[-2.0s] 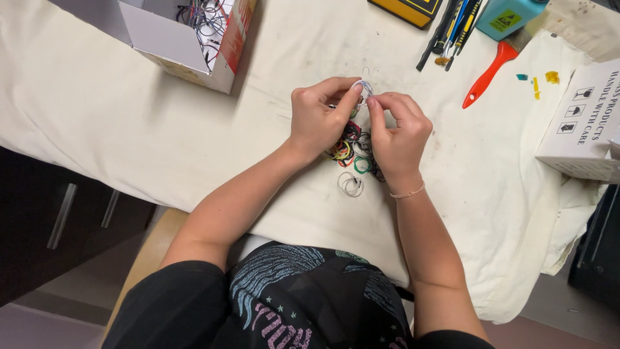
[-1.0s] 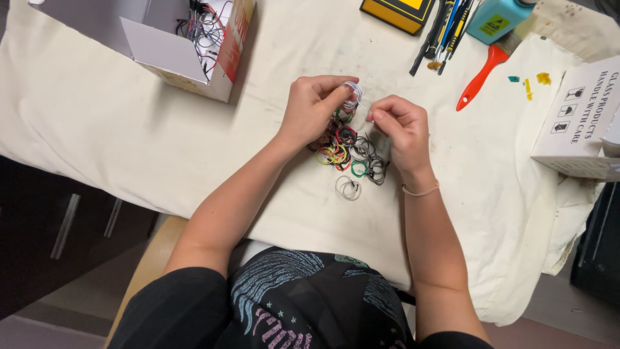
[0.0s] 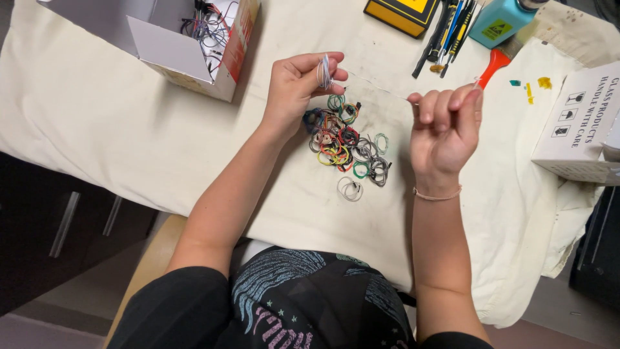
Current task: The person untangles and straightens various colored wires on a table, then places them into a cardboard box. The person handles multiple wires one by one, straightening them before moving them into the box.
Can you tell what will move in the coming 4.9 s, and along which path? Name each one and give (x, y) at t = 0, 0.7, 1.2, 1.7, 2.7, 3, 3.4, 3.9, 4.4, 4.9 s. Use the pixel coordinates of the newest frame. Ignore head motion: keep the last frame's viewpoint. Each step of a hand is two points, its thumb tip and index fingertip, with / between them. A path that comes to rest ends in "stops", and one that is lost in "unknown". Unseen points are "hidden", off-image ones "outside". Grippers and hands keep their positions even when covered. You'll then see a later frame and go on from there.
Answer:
thin white and blue wire: (326, 73) (306, 37) (390, 98) (371, 75) (383, 115) (382, 99) (371, 72) (374, 98) (321, 80) (357, 118)
left hand: (334, 63)/(343, 63) (290, 35)/(296, 31) (250, 25)/(259, 19) (347, 84)/(323, 104) (385, 125)/(375, 114) (353, 87)/(366, 81) (283, 48)/(292, 62) (272, 53)/(264, 69) (311, 65)/(286, 85) (363, 111)/(323, 124)
right hand: (475, 92)/(455, 111) (603, 107)/(566, 114) (615, 157)/(617, 179) outside (396, 112)/(399, 109) (413, 112)/(413, 110) (444, 92)/(448, 95) (473, 90)/(445, 90) (494, 96)/(509, 75) (359, 139)/(357, 142)

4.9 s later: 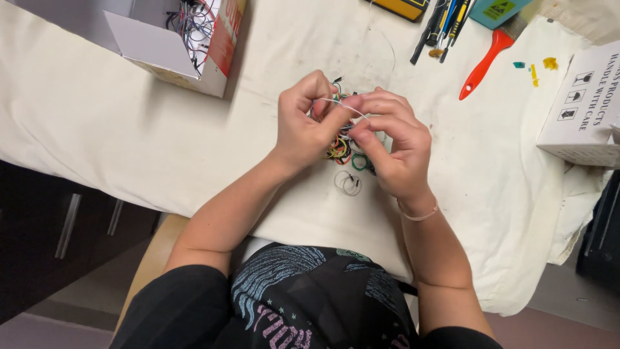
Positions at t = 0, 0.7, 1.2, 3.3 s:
thin white and blue wire: (351, 109) (362, 119) (362, 113) (401, 82)
left hand: (357, 101)/(317, 116) (315, 53)/(300, 37) (301, 61)/(290, 27) (205, 17)/(278, 44)
right hand: (353, 131)/(352, 134) (433, 188)/(456, 180) (421, 132)/(447, 160) (615, 123)/(579, 128)

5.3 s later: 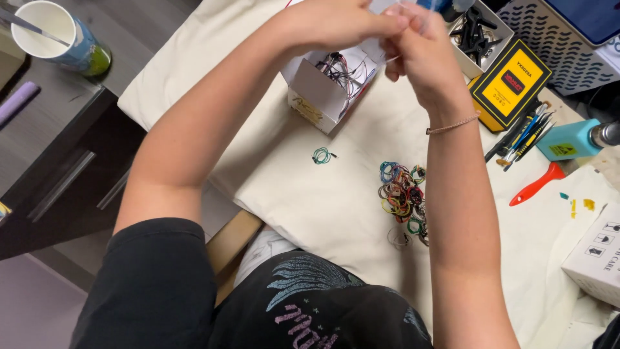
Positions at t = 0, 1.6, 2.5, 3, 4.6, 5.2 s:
thin white and blue wire: (399, 24) (357, 65) stops
green jumper wire: (322, 155) (332, 155) (528, 167) (558, 178) (599, 212) (557, 161)
left hand: (399, 22)/(370, 33) (332, 156)/(331, 149) (524, 162)/(523, 152) (546, 176)/(542, 166) (514, 180)/(498, 193) (549, 174)/(557, 175)

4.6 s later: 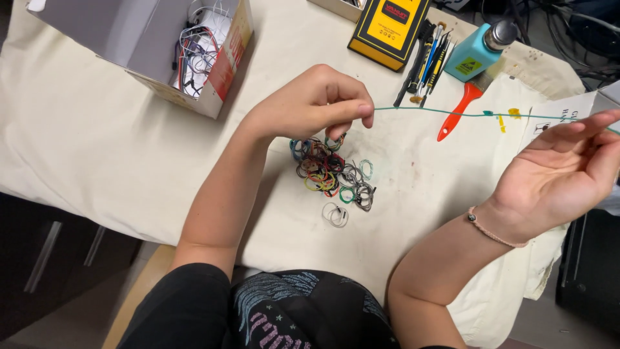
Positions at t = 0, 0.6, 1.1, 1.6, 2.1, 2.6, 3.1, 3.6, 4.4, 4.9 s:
green jumper wire: (465, 113) (386, 70) (278, 62) (200, 56) stops
green, yellow and orange ribbon wire: (334, 142) (334, 142) (334, 142) (338, 115) (395, 85) (394, 95) (402, 82) (417, 95) (401, 101) (375, 58)
left hand: (370, 109)/(367, 128) (391, 89)/(408, 87) (177, 39)/(160, 50) (325, 42)/(312, 27) (389, 83)/(390, 86) (393, 89)/(401, 94) (389, 84)/(391, 81) (403, 104)/(415, 98) (376, 101)/(385, 92) (356, 47)/(365, 43)
right hand: (610, 141)/(603, 137) (392, 110)/(390, 112) (375, 133)/(365, 110) (349, 118)/(352, 115) (407, 94)/(407, 85) (414, 99)/(417, 98) (390, 103)/(396, 103) (408, 104)/(413, 87) (427, 101)/(416, 117) (402, 101)/(400, 120)

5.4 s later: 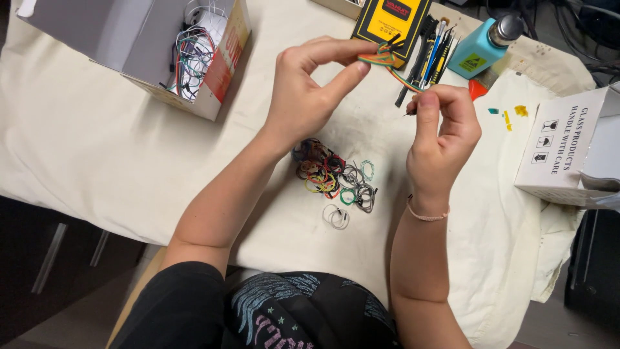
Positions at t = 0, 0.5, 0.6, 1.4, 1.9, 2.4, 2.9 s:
green, yellow and orange ribbon wire: (386, 61) (392, 75) (390, 74) (390, 88) (387, 86) (390, 113) (401, 90)
left hand: (366, 66)/(374, 52) (383, 85)/(389, 62) (386, 83)/(388, 61) (368, 78)/(374, 38) (357, 68)/(357, 75) (362, 56)/(366, 70) (302, 16)/(322, 26)
right hand: (430, 92)/(420, 104) (391, 98)/(385, 98) (386, 101)/(390, 92) (425, 103)/(428, 100) (431, 111)/(433, 108) (463, 89)/(433, 129) (536, 108)/(486, 141)

